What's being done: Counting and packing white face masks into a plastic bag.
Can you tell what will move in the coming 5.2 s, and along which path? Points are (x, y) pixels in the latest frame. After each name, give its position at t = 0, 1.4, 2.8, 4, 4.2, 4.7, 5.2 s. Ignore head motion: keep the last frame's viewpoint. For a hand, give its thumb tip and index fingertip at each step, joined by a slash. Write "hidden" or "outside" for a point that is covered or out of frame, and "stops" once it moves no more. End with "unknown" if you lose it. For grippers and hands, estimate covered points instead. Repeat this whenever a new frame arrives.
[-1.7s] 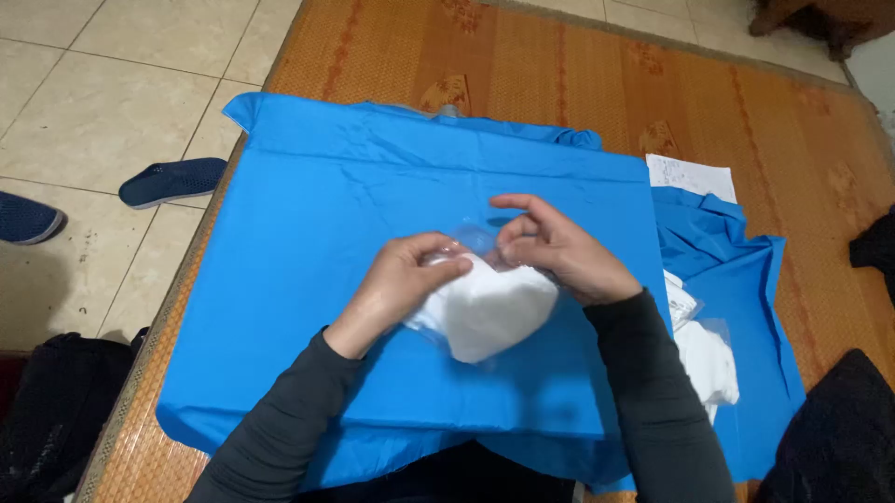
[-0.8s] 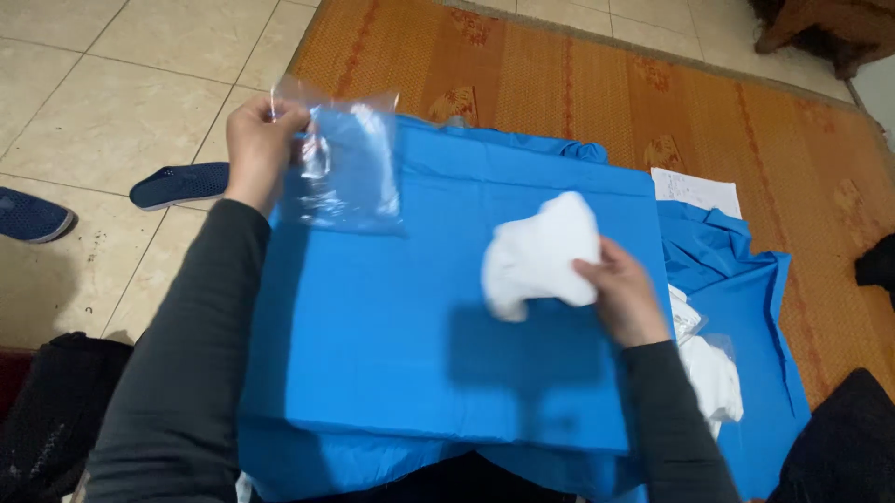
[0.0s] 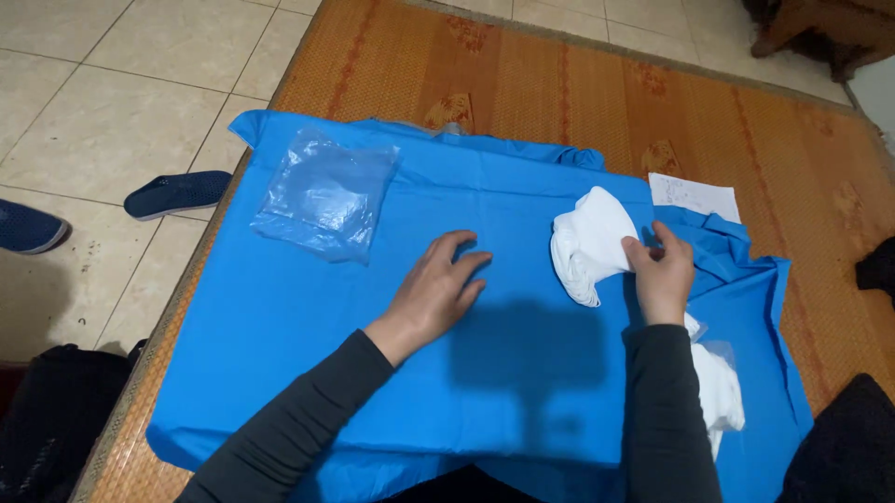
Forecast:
white face mask: hidden (610, 225) (609, 228) (497, 243) (493, 245) stops
left hand: (477, 285)/(490, 257) (457, 268)/(466, 254) (458, 269)/(466, 253) (437, 237)/(436, 210) (431, 244)/(435, 227) (430, 248)/(419, 247) (430, 254)/(420, 245)
right hand: (624, 242)/(656, 225) (614, 255)/(648, 224) (627, 247)/(638, 232) (535, 263)/(535, 237) (529, 261)/(523, 236) (529, 261)/(519, 240) (533, 267)/(517, 251)

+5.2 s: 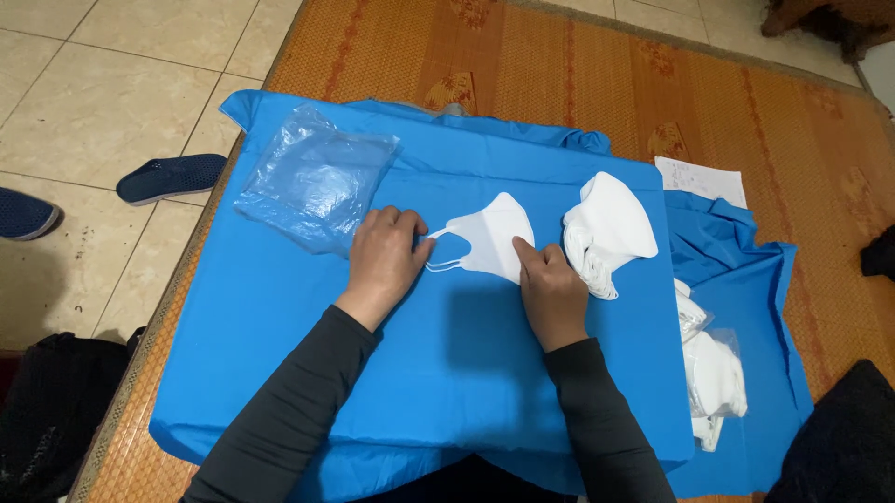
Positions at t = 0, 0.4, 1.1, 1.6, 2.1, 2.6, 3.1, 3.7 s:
white face mask: hidden hidden (613, 214) (613, 214) (615, 215) (618, 218) (524, 226) (493, 235)
left hand: (427, 244)/(418, 235) (420, 232)/(424, 222) (437, 234)/(425, 223) (438, 228)/(425, 221) (438, 228)/(426, 216) (439, 230)/(427, 216) (476, 271)/(458, 198) (431, 241)/(438, 224)
right hand: (533, 257)/(517, 241) (535, 253)/(514, 239) (633, 230)/(653, 205) (618, 243)/(654, 213) (647, 232)/(653, 219) (646, 233)/(651, 232) (570, 250)/(580, 234) (530, 249)/(524, 227)

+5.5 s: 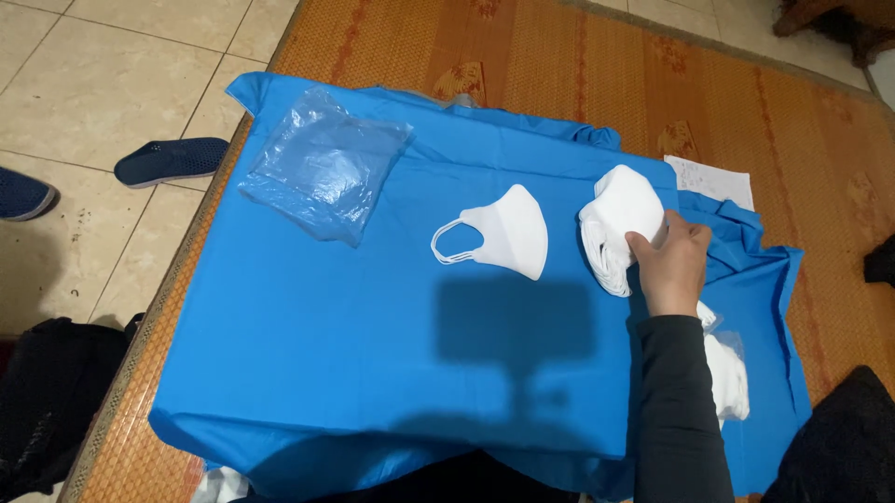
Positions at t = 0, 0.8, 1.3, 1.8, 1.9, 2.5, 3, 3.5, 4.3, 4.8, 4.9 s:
white face mask: (628, 208) (639, 206) (547, 207) (511, 224) (510, 226) stops
left hand: (373, 317)/(362, 309) outside (497, 241)/(477, 173) (444, 228)/(452, 207) (443, 229)/(450, 206) (442, 226)/(449, 210) (446, 232)/(453, 209) (445, 212)/(448, 202) (447, 212)/(449, 204) (452, 215)/(450, 203) (453, 215)/(450, 203)
right hand: (629, 235)/(670, 215) (672, 221)/(679, 215) (594, 235)/(605, 207) (548, 241)/(552, 215) (546, 240)/(545, 214) (541, 245)/(529, 229) (563, 237)/(560, 229) (631, 238)/(673, 212) (630, 236)/(669, 202) (649, 229)/(659, 212) (660, 224)/(662, 216)

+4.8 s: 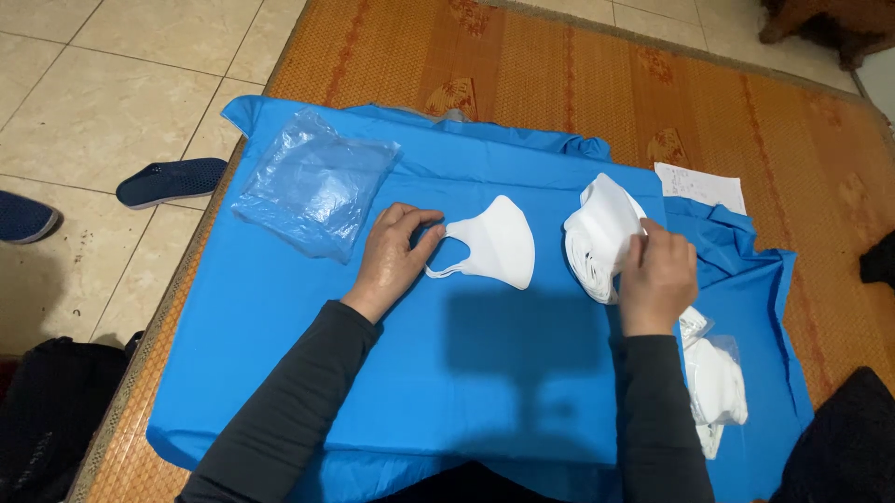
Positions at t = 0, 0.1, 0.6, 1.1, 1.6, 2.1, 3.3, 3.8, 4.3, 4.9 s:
white face mask: (613, 221) (609, 223) (513, 224) (494, 238) (491, 240) (495, 242) (495, 242) hidden hidden hidden
white face mask: hidden hidden hidden (613, 222) (613, 222) (613, 222) (592, 210) (512, 225) (493, 238) (493, 237)
left hand: (442, 228)/(440, 217) (443, 229)/(439, 216) (457, 242)/(457, 200) (435, 245)/(443, 225) (429, 239)/(438, 227) (449, 247)/(444, 223) (451, 228)/(443, 216) (444, 235)/(449, 206) (433, 249)/(443, 226) (426, 243)/(444, 229)
right hand: (637, 237)/(645, 220) (646, 231)/(647, 223) (555, 248)/(565, 220) (533, 250)/(530, 226) (529, 252)/(520, 237) (616, 239)/(629, 212) (627, 234)/(632, 212) (555, 247)/(566, 218) (531, 253)/(525, 230) (531, 258)/(517, 241)

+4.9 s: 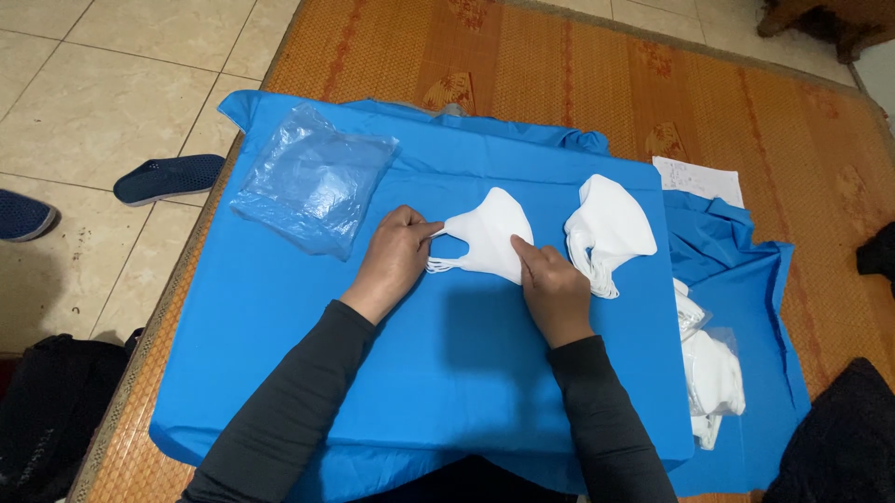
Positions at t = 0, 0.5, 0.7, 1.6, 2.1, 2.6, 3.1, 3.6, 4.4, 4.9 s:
white face mask: (615, 219) (615, 219) (615, 219) (615, 219) (612, 214) (512, 218) (499, 226) (497, 232) (491, 236) (493, 241)
left hand: (423, 241)/(442, 227) (443, 242)/(435, 217) (443, 232)/(433, 214) (437, 221)/(432, 215) (439, 223)/(431, 212) (449, 231)/(452, 194) (428, 213)/(434, 189) (432, 243)/(435, 222) (435, 245)/(438, 226) (432, 218)/(432, 211)
right hand: (529, 255)/(515, 238) (592, 235)/(590, 219) (621, 241)/(640, 215) (616, 248)/(655, 213) (645, 234)/(654, 224) (554, 250)/(566, 216) (534, 251)/(551, 217) (533, 254)/(540, 225) (529, 258)/(526, 236) (625, 246)/(663, 217)

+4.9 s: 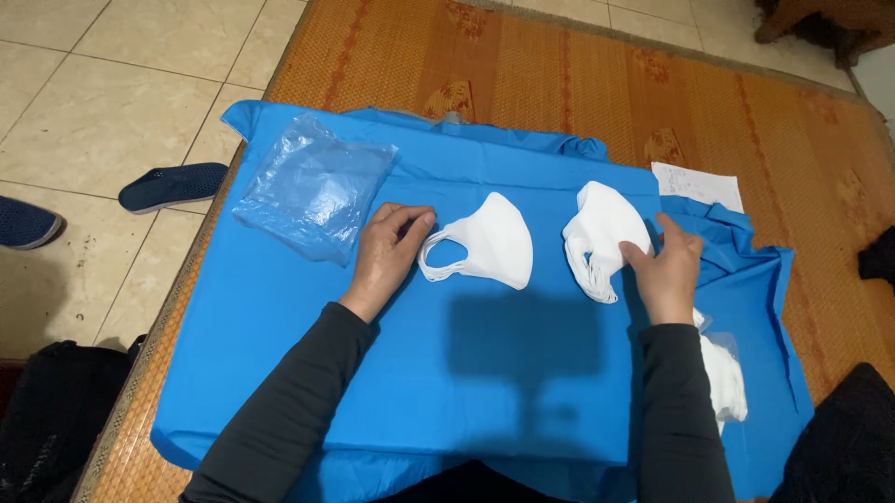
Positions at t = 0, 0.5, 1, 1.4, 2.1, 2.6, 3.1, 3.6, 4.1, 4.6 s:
white face mask: (611, 224) (611, 224) (604, 224) (531, 221) (493, 235) (488, 239) stops
white face mask: hidden hidden hidden hidden (612, 224) (612, 224) (612, 224) (612, 224) (609, 221) (565, 217)
left hand: (432, 219)/(432, 212) (427, 217)/(431, 214) (429, 221)/(432, 214) (469, 256)/(457, 196) (433, 245)/(443, 226) (424, 244)/(438, 229) (446, 246)/(439, 224) (431, 221)/(430, 214) (431, 221)/(430, 214) (454, 240)/(452, 201)
right hand: (623, 247)/(660, 219) (618, 247)/(651, 216) (637, 235)/(643, 228) (579, 246)/(582, 223) (530, 252)/(531, 229) (525, 253)/(515, 238) (552, 249)/(550, 231) (615, 251)/(655, 220) (622, 247)/(647, 217) (605, 240)/(607, 226)

